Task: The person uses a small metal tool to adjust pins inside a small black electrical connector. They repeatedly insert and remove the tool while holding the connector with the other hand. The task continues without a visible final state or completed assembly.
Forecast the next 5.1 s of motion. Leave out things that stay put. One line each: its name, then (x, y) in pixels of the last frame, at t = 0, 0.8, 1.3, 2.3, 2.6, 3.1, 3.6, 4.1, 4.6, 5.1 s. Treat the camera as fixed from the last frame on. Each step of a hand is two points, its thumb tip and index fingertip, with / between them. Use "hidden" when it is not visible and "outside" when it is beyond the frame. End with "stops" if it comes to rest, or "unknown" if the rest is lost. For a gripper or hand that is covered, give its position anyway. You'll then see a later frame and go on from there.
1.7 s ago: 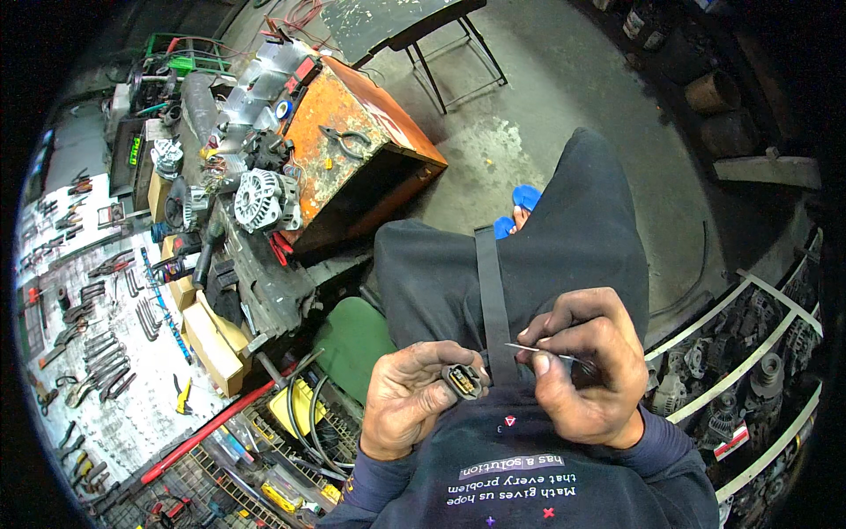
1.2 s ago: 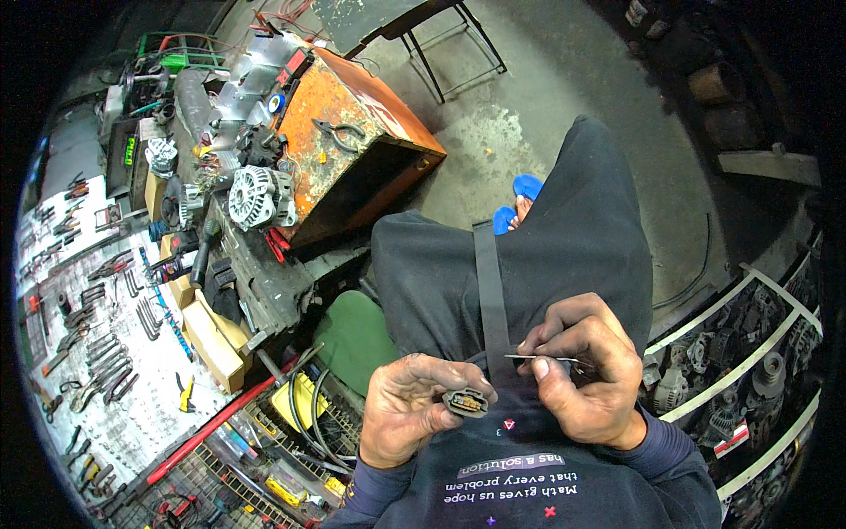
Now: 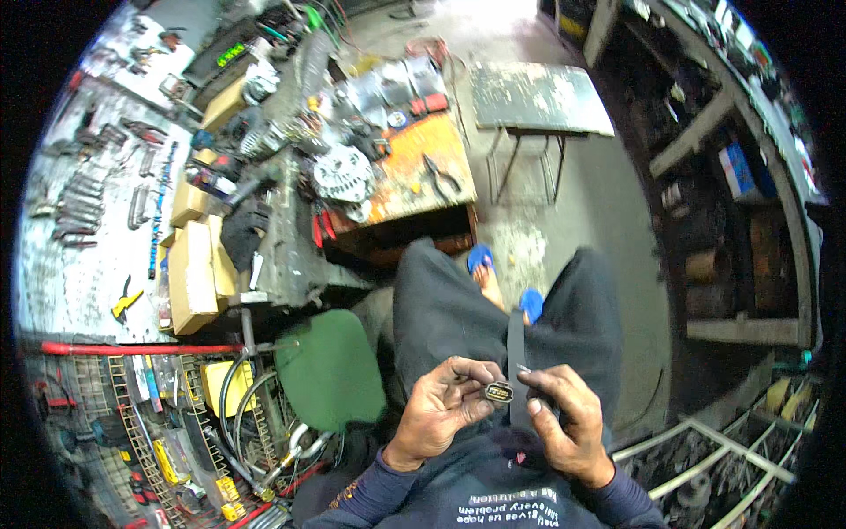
grey oval electrical connector: (497, 391) (407, 181) stops
round black electrical connector: hidden (381, 153) (381, 158) (472, 260) (482, 333) (499, 364) (516, 368) (515, 372) (516, 374) (516, 380)
thin metal pick tool: (526, 372) (512, 268) (512, 265) (488, 229) (487, 310) (534, 364) (536, 371) (537, 374) (539, 372) (530, 379)
left hand: (492, 409)/(487, 378) (408, 194)/(400, 186) (395, 163)/(383, 168) (465, 277)/(448, 257) (485, 350)/(467, 320) (497, 381)/(499, 356) (504, 390)/(516, 358) (500, 393)/(513, 361) (499, 396)/(514, 363) (501, 398)/(511, 370)
right hand: (532, 403)/(526, 375) (518, 257)/(507, 254) (517, 260)/(506, 258) (478, 290)/(486, 235) (479, 358)/(485, 319) (548, 368)/(544, 356) (537, 380)/(539, 361) (535, 385)/(539, 364) (535, 386)/(539, 366) (529, 390)/(534, 372)

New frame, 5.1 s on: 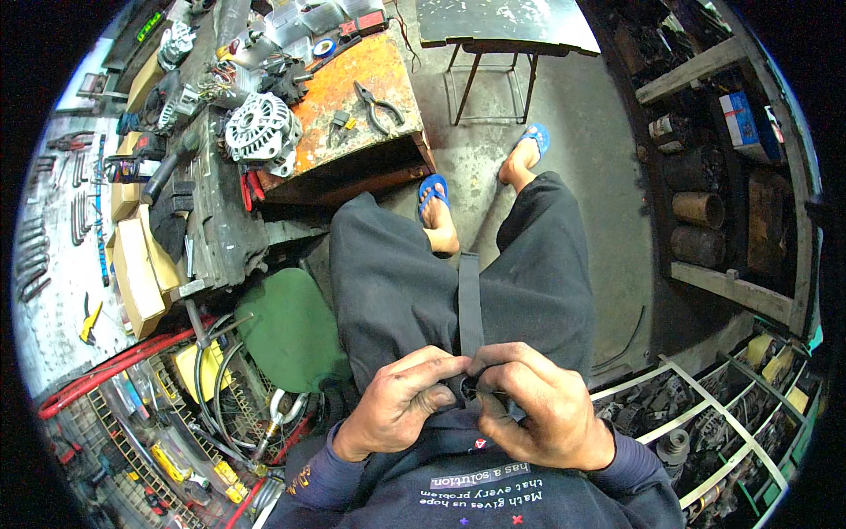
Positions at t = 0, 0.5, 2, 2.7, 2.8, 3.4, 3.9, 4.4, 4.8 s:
round black electrical connector: (469, 389) (464, 375) hidden (477, 386) (476, 385) (483, 371) (485, 359) stops
thin metal pick tool: (485, 390) hidden hidden (501, 394) (505, 396) (524, 375) (520, 352) (515, 348) (512, 354)
left hand: (456, 397)/(466, 362) (450, 379)/(446, 351) (488, 351)/(474, 347) (471, 405)/(477, 351) (468, 405)/(473, 356) (470, 383)/(482, 345) (473, 368)/(488, 337) stops
right hand: (485, 401)/(489, 386) (478, 399)/(487, 382) (503, 348)/(516, 321) (504, 406)/(512, 386) (502, 406)/(511, 386) (512, 384)/(524, 365) (516, 364)/(520, 347) (512, 362)/(514, 344) (501, 366)/(510, 339)

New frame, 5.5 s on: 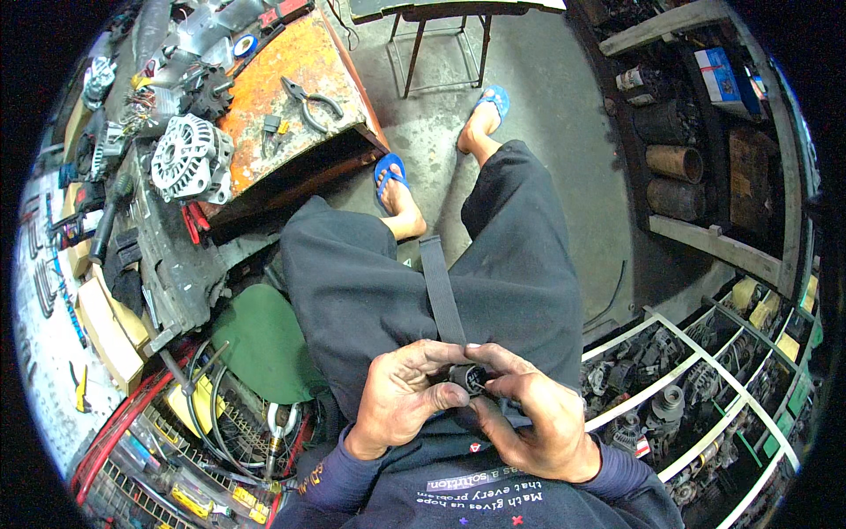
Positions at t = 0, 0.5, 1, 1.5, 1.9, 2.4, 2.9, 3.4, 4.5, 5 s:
round black electrical connector: (471, 378) (473, 384) (509, 363) (470, 410) (466, 394) (469, 431) (466, 431) (482, 419) (466, 418) (468, 417)
thin metal pick tool: (486, 387) (490, 392) (544, 365) (488, 394) (513, 367) (526, 375) (506, 390) (506, 393) (502, 389) (492, 395)
short terminal wire with orange seal: hidden hidden (465, 378) (445, 398) (433, 383) (437, 388) (439, 401) stops
left hand: (461, 395)/(466, 353) (463, 399)/(451, 361) (448, 378)/(446, 368) (453, 400)/(467, 365) (446, 375)/(460, 345) (458, 397)/(463, 345) (442, 403)/(459, 355) (448, 407)/(461, 356) (458, 406)/(465, 361) (460, 400)/(467, 360)
right hand: (481, 403)/(490, 388) (482, 404)/(492, 393) (515, 380)/(541, 369) (481, 409)/(485, 393) (506, 379)/(509, 364) (512, 386)/(522, 373) (497, 401)/(506, 389) (495, 402)/(503, 391) (496, 405)/(505, 389) (485, 407)/(494, 390)

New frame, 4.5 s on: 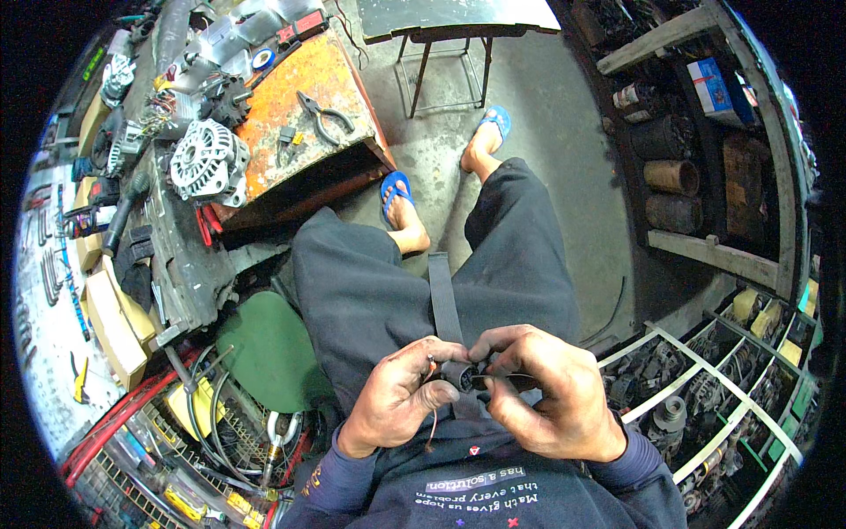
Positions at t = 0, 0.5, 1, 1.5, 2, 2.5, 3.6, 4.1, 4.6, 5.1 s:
grey oval electrical connector: (287, 135) (287, 135) (287, 135) (287, 135) (287, 135) hidden (364, 315) (444, 399) stops
round black electrical connector: (463, 377) (464, 379) (475, 379) (480, 376) (358, 284) (235, 98) (184, 109) hidden hidden hidden
thin metal pick tool: (500, 377) (490, 384) (482, 386) (490, 383) (508, 256) hidden (401, 239) (492, 407) (480, 413) (471, 415)
short terminal wire with orange seal: (432, 395) (436, 399) (441, 400) (436, 379) hidden hidden (295, 352) (389, 442) stops
left hand: (457, 395)/(464, 356) (459, 390)/(466, 357) (456, 389)/(466, 355) (461, 388)/(474, 354) (397, 288)/(394, 259) (287, 96)/(279, 82) (353, 329)/(329, 283) (449, 424)/(433, 385) (454, 424)/(438, 386) (460, 431)/(432, 384)
right hand: (494, 394)/(502, 376) (483, 397)/(492, 377) (475, 402)/(488, 388) (484, 392)/(501, 385) (510, 263)/(508, 259) (335, 119)/(325, 105) (398, 305)/(370, 246) (502, 408)/(504, 393) (485, 421)/(494, 408) (476, 424)/(478, 407)

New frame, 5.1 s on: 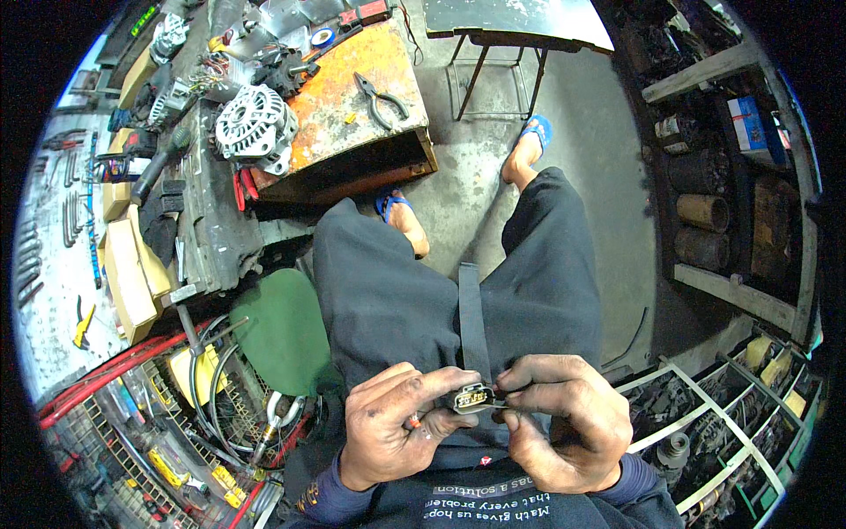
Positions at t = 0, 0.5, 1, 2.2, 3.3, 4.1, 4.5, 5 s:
grey oval electrical connector: (472, 398) (476, 400) (477, 400) (481, 398) (484, 396) (480, 390) (481, 389) (520, 344)
thin metal pick tool: (504, 407) (502, 403) (504, 402) (507, 402) (507, 401) (500, 394) (503, 392) (560, 337)
short terminal wire with orange seal: (414, 423) (418, 426) (428, 426) (432, 426) (433, 426) (431, 422) (440, 428) (366, 410)
left hand: (487, 425)/(463, 373) (491, 423)/(467, 374) (477, 412)/(476, 372) (480, 411)/(482, 370) (486, 407)/(478, 371) (475, 402)/(473, 362) (474, 400)/(468, 350) (377, 365)/(379, 353)
right hand: (506, 418)/(514, 398) (507, 412)/(516, 397) (508, 414)/(516, 394) (510, 413)/(519, 396) (505, 410)/(517, 398) (499, 408)/(512, 396) (498, 406)/(516, 395) (533, 352)/(548, 340)

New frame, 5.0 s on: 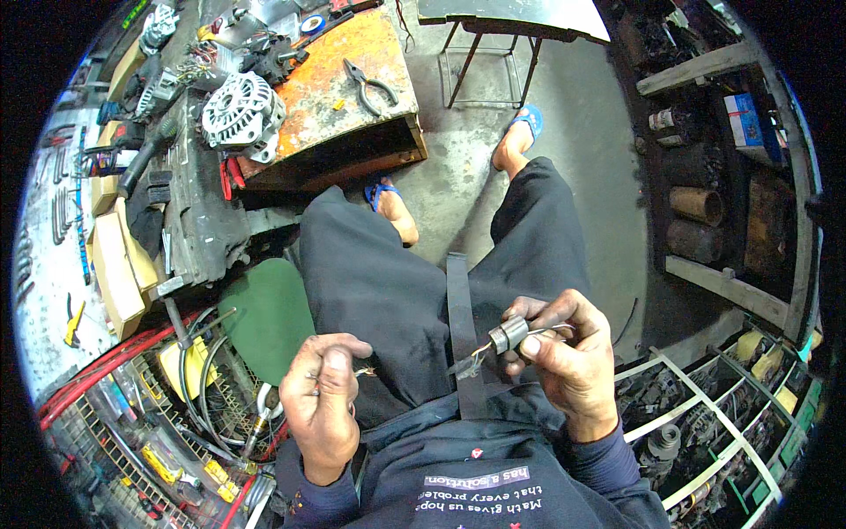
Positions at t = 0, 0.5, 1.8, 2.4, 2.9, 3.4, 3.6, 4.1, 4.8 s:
grey oval electrical connector: (509, 335) (503, 325) (476, 373) (480, 371) (486, 373) (481, 389) (477, 389) (483, 387) (489, 379)
thin metal pick tool: (550, 328) (541, 322) (510, 379) (516, 381) (525, 380) (513, 402) (512, 401) (516, 393) (515, 380)
short terminal wire with orange seal: (352, 403) (421, 361) (416, 368) (426, 364) (427, 366) (433, 374) hidden hidden hidden
left hand: (362, 357)/(364, 344) (474, 355)/(462, 335) (468, 374)/(453, 352) (461, 375)/(454, 359) (464, 381)/(462, 362) (474, 387)/(463, 367) (476, 385)/(462, 368) (476, 383)/(466, 373) (473, 374)/(477, 365)
right hand: (522, 343)/(538, 330) (517, 333)/(532, 320) (499, 394)/(517, 375) (501, 393)/(519, 372) (506, 392)/(521, 369) (503, 414)/(528, 395) (500, 419)/(530, 395) (503, 411)/(533, 388) (510, 393)/(530, 380)

